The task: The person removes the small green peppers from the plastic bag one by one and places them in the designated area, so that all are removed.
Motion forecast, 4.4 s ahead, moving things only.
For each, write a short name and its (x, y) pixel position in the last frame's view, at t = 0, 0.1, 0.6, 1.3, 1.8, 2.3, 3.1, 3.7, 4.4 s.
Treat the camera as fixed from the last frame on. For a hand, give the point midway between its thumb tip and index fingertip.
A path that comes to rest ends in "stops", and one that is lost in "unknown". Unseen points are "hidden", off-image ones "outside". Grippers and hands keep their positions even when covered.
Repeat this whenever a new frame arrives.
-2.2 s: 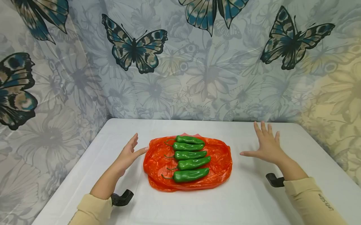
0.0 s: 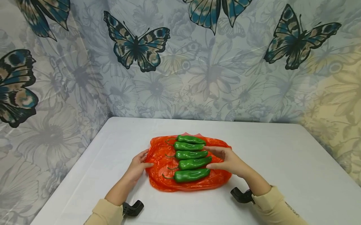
right hand: (210, 157) (210, 158) (206, 161) (205, 168) (205, 172) (205, 175) (206, 177) (205, 176) (206, 174)

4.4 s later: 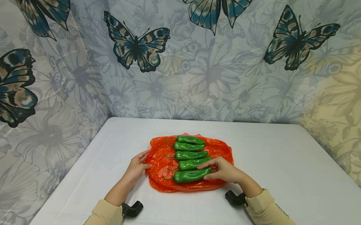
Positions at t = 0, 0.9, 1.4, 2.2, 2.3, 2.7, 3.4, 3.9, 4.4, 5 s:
long green pepper: (191, 176) (193, 172) (195, 167) (208, 152) (211, 150) (217, 146) (229, 140) (237, 135) (244, 135) (250, 136)
right hand: (206, 174) (209, 171) (210, 167) (225, 152) (227, 150) (233, 147) (245, 142) (252, 138) (260, 137) (267, 139)

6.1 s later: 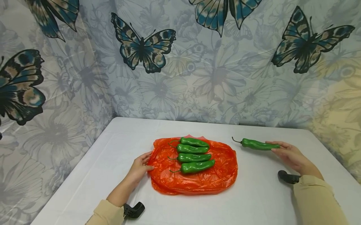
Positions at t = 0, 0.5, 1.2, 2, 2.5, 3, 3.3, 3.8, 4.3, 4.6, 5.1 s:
long green pepper: (258, 145) (254, 142) (247, 139) (246, 140) stops
right hand: (276, 148) (273, 146) (271, 142) (270, 143) (276, 139) (278, 136) (276, 135) (270, 133) (260, 132) (253, 134) (243, 137)

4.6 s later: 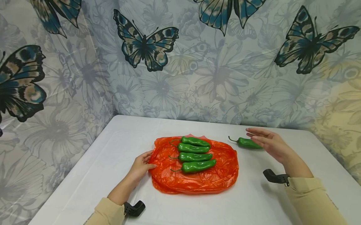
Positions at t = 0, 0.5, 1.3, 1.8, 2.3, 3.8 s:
right hand: (255, 134) (244, 137) (229, 139) (220, 141) (213, 142) (207, 158)

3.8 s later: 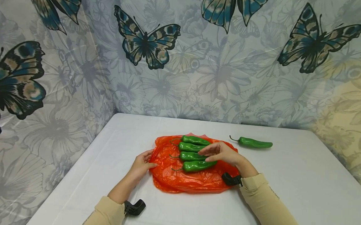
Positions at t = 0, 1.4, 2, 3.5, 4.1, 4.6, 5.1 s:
plump green pepper: (198, 166) (199, 167) (199, 169) (206, 165) (221, 153) (230, 151) (240, 147)
right hand: (208, 157) (208, 166) (208, 168) (215, 162) (231, 152) (241, 149) (250, 146)

